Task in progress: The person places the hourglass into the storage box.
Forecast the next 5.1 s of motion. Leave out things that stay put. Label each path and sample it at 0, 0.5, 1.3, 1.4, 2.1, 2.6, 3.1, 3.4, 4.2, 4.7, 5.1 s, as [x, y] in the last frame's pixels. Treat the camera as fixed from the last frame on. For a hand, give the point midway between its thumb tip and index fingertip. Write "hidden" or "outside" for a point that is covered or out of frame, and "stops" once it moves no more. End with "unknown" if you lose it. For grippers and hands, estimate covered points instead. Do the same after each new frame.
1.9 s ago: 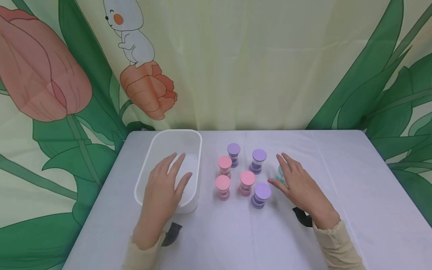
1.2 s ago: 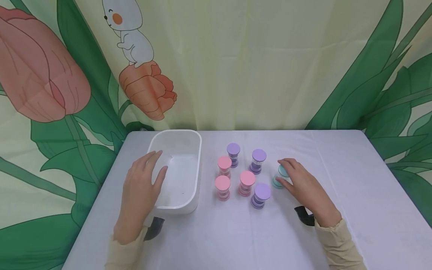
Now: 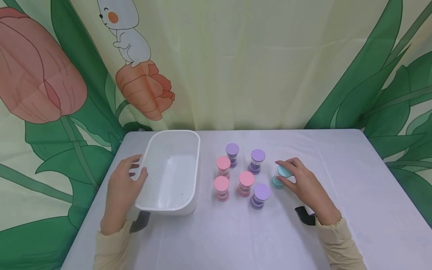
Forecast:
teal hourglass: [281, 176] [281, 176] [280, 174] [280, 172] [282, 167] [280, 164] [272, 161] [265, 157] [255, 151] [246, 147] [239, 145]
right hand: [280, 172] [282, 170] [283, 168] [283, 167] [285, 162] [284, 160] [274, 157] [268, 155] [256, 149] [245, 144] [237, 143]

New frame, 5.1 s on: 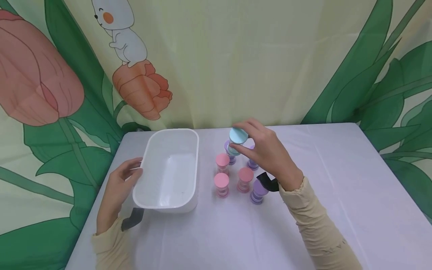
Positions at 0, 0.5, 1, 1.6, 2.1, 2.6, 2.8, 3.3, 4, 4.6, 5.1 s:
teal hourglass: [236, 141] [222, 141] [212, 139] [195, 139] [184, 140] [178, 142] [177, 141] [171, 139] [164, 142] [163, 148] [164, 151]
right hand: [235, 139] [220, 140] [209, 136] [190, 136] [179, 136] [173, 137] [171, 135] [163, 132] [156, 135] [157, 143] [159, 147]

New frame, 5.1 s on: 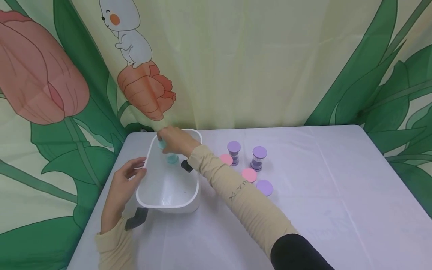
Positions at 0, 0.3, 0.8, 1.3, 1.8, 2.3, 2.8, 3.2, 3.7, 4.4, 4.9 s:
right hand: [162, 147] [165, 150] [167, 152] [166, 151] [168, 147] [170, 146] [178, 147] [188, 148] [204, 151] [221, 156] [234, 162]

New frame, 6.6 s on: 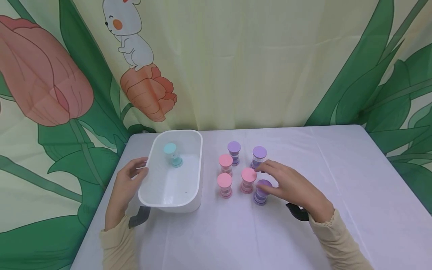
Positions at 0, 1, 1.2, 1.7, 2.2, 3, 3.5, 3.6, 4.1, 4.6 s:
purple hourglass: [262, 193] [261, 192] [261, 191] [261, 190] [263, 186] [265, 179] [265, 176] [264, 175] [266, 169] [259, 164]
right hand: [259, 181] [264, 192] [264, 192] [265, 191] [267, 187] [270, 179] [272, 174] [271, 173] [274, 168] [270, 162]

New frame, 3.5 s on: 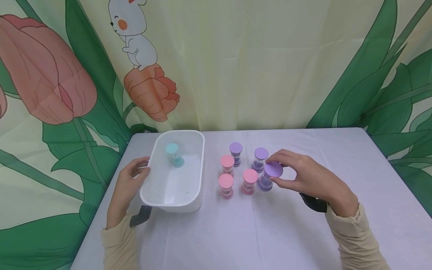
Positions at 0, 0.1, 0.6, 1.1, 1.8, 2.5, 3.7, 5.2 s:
purple hourglass: [269, 176] [269, 175] [271, 170] [266, 165] [254, 155] [241, 148] [221, 144] [202, 140]
right hand: [274, 175] [273, 174] [276, 169] [272, 163] [258, 154] [245, 146] [223, 142] [203, 136]

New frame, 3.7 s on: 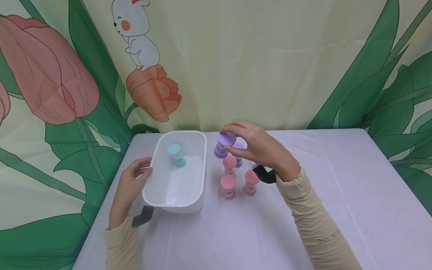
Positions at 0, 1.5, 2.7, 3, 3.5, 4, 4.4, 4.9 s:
purple hourglass: [224, 145] [206, 140] [195, 141] [194, 143] [193, 146] [193, 146] [192, 148] [192, 151]
right hand: [226, 142] [206, 137] [194, 138] [192, 140] [190, 142] [190, 144] [189, 146] [188, 149]

